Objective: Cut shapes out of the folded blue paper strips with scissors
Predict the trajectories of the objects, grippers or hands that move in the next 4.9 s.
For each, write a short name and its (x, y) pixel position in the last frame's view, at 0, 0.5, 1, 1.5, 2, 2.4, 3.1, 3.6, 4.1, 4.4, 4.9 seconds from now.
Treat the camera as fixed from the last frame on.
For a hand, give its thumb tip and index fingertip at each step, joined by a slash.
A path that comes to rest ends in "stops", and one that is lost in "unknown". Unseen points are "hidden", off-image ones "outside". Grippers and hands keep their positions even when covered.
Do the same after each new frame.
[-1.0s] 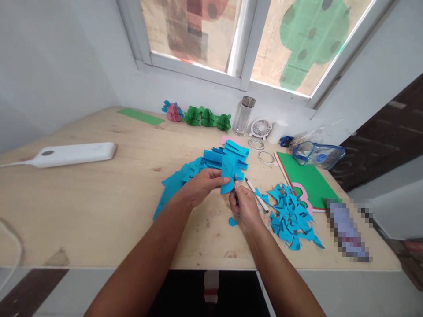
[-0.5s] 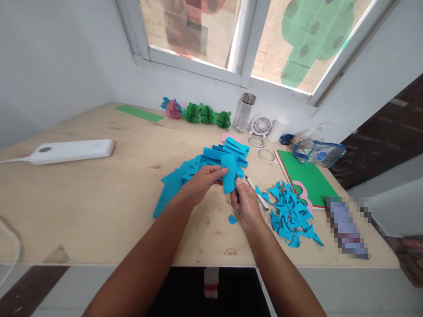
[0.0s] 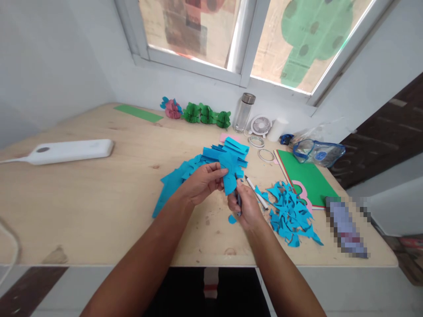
right hand: (238, 180)/(232, 198) (239, 179)/(232, 194) (240, 178)/(232, 189) (241, 178)/(235, 194) (244, 178)/(237, 197) (242, 179)/(237, 198) (241, 179)/(237, 198) (241, 180)/(235, 193) stops

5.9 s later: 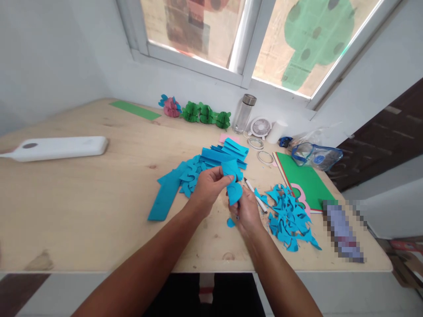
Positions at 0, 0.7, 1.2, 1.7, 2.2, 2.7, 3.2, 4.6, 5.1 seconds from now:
folded blue paper strip with curved cuts: (233, 180) (233, 183) (231, 183) (229, 185) (228, 185) (227, 186) (227, 186) (226, 189) hidden
small dark scissors: (238, 205) (238, 202) (237, 197) (236, 195) (235, 194) (235, 194) (235, 195) (237, 198) (237, 198)

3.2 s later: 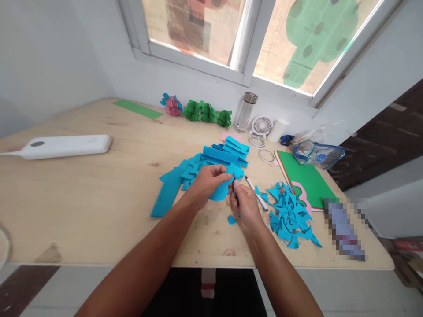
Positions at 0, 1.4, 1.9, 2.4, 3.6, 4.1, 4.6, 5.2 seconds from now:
folded blue paper strip with curved cuts: (227, 183) (227, 186) hidden hidden (233, 192) stops
right hand: (235, 180)/(229, 193) (237, 181)/(234, 200) (238, 181)/(234, 200) (239, 181)/(237, 197) (240, 180)/(234, 192) (239, 180)/(236, 196) stops

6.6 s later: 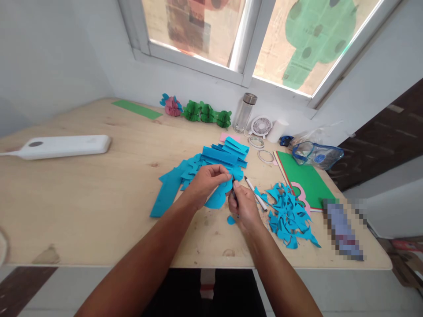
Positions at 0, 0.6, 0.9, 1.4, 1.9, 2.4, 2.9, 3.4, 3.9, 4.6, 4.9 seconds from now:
folded blue paper strip with curved cuts: (221, 191) (221, 193) (221, 194) (220, 194) (218, 196) (217, 196) (217, 196) (222, 177) (233, 179) (229, 167) (232, 170)
small dark scissors: (235, 193) (235, 193) (235, 193) (235, 192) (235, 193) (234, 193) (235, 194) (234, 187) (250, 183) (235, 191) (236, 192)
left hand: (233, 176)/(227, 181) (235, 177)/(227, 183) (235, 177)/(228, 183) (234, 178)/(228, 184) (234, 179)/(228, 184) (233, 180)/(228, 185) (234, 180)/(228, 185) (221, 160)/(217, 164) (232, 174)/(223, 179) (229, 164)/(227, 168) (233, 169)/(232, 174)
right hand: (236, 181)/(232, 201) (236, 180)/(235, 204) (236, 180)/(235, 204) (236, 180)/(236, 204) (235, 181)/(235, 204) (235, 181)/(234, 204) (235, 181)/(235, 203) (226, 186)/(229, 194) (239, 180)/(242, 185) (236, 180)/(227, 191) (239, 180)/(230, 190)

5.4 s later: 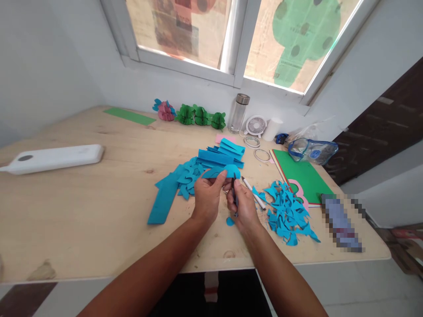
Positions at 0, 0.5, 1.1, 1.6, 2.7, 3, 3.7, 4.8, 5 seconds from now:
left hand: (229, 172)/(226, 176) (230, 172)/(227, 176) (229, 172)/(227, 177) (229, 172)/(227, 178) (232, 172)/(227, 180) (232, 171)/(227, 179) (234, 177)/(227, 188) (231, 178)/(224, 182) (232, 178)/(226, 182)

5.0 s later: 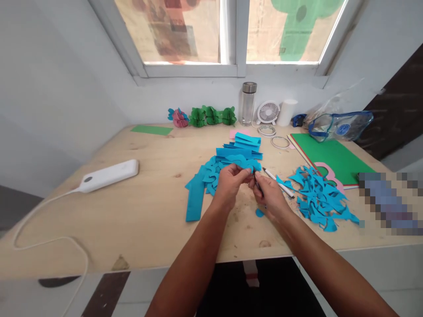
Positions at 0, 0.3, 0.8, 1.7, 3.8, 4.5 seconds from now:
left hand: (254, 169)/(249, 173) (253, 169)/(247, 174) (254, 170)/(247, 174) (255, 169)/(247, 175) (236, 185)/(238, 202) (257, 167)/(251, 175)

